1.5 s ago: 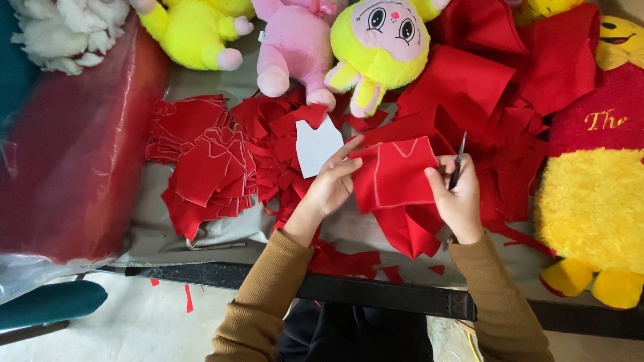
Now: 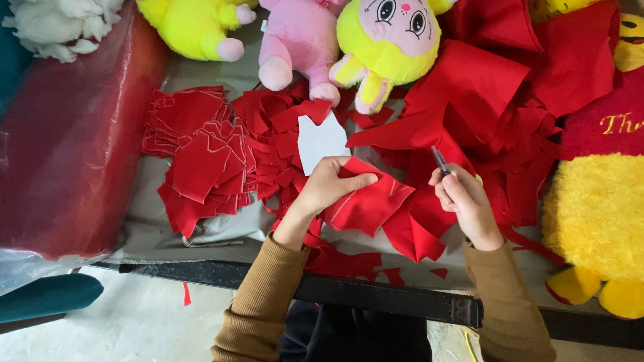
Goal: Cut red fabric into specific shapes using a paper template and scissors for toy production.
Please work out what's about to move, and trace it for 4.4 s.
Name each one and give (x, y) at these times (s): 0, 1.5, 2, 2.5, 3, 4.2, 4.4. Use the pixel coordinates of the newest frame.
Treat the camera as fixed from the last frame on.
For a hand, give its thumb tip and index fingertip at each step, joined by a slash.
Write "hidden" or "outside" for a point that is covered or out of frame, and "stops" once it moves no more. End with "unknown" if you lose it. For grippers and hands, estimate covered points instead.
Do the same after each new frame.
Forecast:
red fabric piece with chalk outline: (368, 199) (379, 210) (382, 211) stops
small black-handled scissors: (442, 165) (393, 178) (402, 187) hidden hidden hidden hidden
left hand: (379, 179)/(378, 172) (390, 184)/(377, 190) (391, 182)/(383, 188) stops
right hand: (446, 176)/(432, 180) (414, 184)/(405, 203) (405, 184)/(405, 208) stops

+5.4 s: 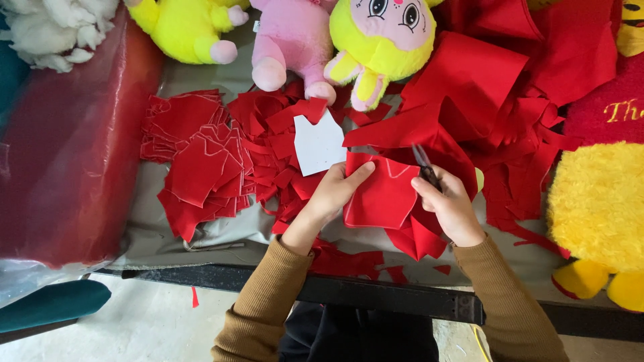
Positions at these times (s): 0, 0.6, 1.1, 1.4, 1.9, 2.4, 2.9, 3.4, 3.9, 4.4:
red fabric piece with chalk outline: (382, 192) (390, 187) (400, 164) (393, 149) (386, 157) (386, 159) (363, 154) (344, 146) (360, 156) (360, 160)
small black-handled scissors: (426, 168) (445, 163) (461, 155) (454, 157) (435, 159) (434, 166) (417, 174) (408, 181) (407, 183) (404, 185)
left hand: (380, 160)/(381, 171) (388, 179)/(384, 166) (335, 145)/(383, 152) (403, 209)/(398, 157) (383, 182)/(387, 158) (339, 158)/(378, 155) (374, 163)/(360, 149) (357, 160)/(355, 152) (385, 174)/(375, 158) (393, 179)/(379, 163)
right hand: (412, 181)/(420, 187) (427, 172)/(435, 179) (441, 165)/(449, 176) (436, 166)/(435, 176) (423, 170)/(425, 179) (413, 177)/(421, 191) (406, 182)/(399, 191) (415, 181)/(398, 197) (411, 184)/(398, 197) (409, 187)/(397, 198)

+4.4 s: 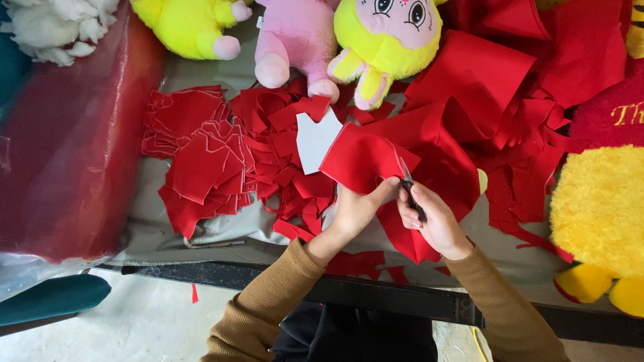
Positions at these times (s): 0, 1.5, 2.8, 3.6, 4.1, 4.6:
red fabric piece with chalk outline: (364, 159) (367, 158) (373, 159) (374, 163) (376, 165) (381, 169)
left hand: (397, 179)/(383, 163) (398, 182)/(388, 167) (396, 178)/(376, 159) (403, 182)/(390, 181) (408, 180)/(393, 178) (411, 184)/(400, 181)
right hand: (413, 187)/(401, 198) (414, 186)/(406, 199) (418, 186)/(417, 202) (421, 186)/(423, 199) stops

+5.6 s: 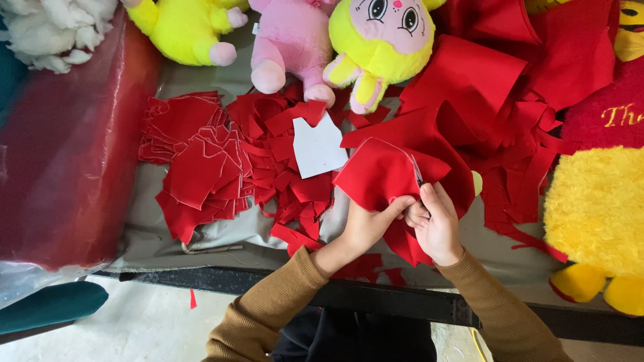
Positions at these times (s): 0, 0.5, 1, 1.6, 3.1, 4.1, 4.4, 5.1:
red fabric piece with chalk outline: (381, 174) (382, 177) (383, 176) (387, 177) (384, 170) (354, 156) (339, 146) (360, 159)
small black-handled scissors: (420, 181) (421, 181) (422, 181) (427, 182) (420, 180) (409, 176) (417, 186) (402, 194)
left hand: (416, 200)/(402, 189) (422, 203)/(408, 193) (418, 206)/(406, 203) (421, 208)/(406, 203) (407, 189)/(390, 170) (362, 165)/(360, 158) (346, 158)/(348, 156) (378, 172)/(376, 165)
right hand: (426, 186)/(429, 198) (428, 189)/(426, 194) (430, 188)/(428, 193) (434, 185)/(439, 217) (425, 189)/(421, 210) (418, 187)/(410, 181) (426, 189)/(403, 191) (409, 195)/(393, 206)

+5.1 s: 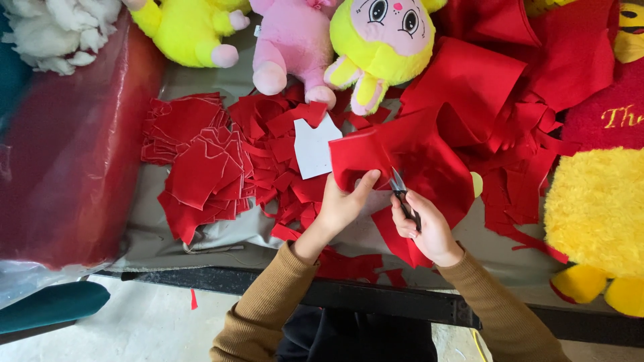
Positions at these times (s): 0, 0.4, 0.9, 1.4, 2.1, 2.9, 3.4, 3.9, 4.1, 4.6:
red fabric piece with chalk outline: (359, 158) (384, 167) (384, 170) (386, 170) (389, 173) (391, 176) (393, 178) (396, 180) (396, 180) (381, 166)
small black-handled scissors: (401, 193) (411, 190) (413, 189) (416, 189) (420, 187) (422, 186) (426, 184) (430, 182) (432, 181) (436, 177)
left hand: (377, 172)/(375, 165) (386, 177)/(384, 171) (391, 178)/(387, 173) (391, 179)/(387, 174) (395, 182)/(391, 175) (398, 184)/(393, 178) (402, 186)/(396, 186) (403, 189)/(396, 191) (403, 189)/(396, 192) (385, 179)/(381, 181)
right hand: (409, 194)/(393, 205) (417, 193)/(400, 198) (415, 191)/(402, 199) (417, 191)/(406, 198) (422, 189)/(410, 197) (424, 186)/(415, 198) (428, 186)/(420, 195) (431, 182)/(424, 194) (434, 182)/(426, 194) (438, 181)/(424, 185)

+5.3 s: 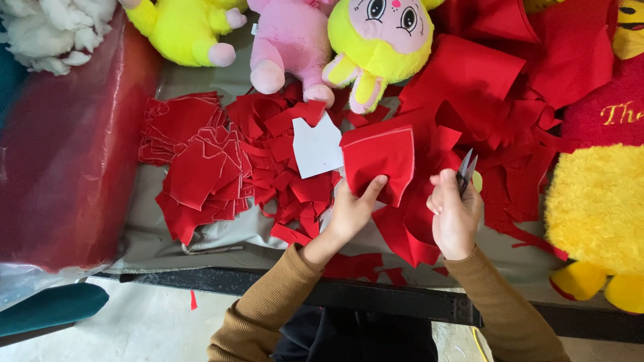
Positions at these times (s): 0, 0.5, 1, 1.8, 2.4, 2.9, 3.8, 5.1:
red fabric piece with chalk outline: (379, 162) (391, 173) (388, 171) (379, 165) (390, 173) (389, 173) (371, 160) (383, 168)
small black-handled scissors: (465, 174) (454, 174) (448, 171) (420, 184) (428, 179) (426, 178) (425, 180) (421, 185)
left hand: (383, 170)/(379, 178) (393, 179)/(392, 185) (390, 176)/(390, 176) (387, 178)/(385, 174) (400, 183)/(397, 181) (399, 182)/(396, 183) (379, 176)/(376, 174) (394, 183)/(390, 172)
right hand: (446, 172)/(432, 181) (432, 177)/(426, 178) (434, 174)/(424, 175) (424, 185)/(410, 194) (430, 183)/(415, 193) (430, 182)/(415, 194) (431, 181)/(416, 192) (425, 184)/(412, 198)

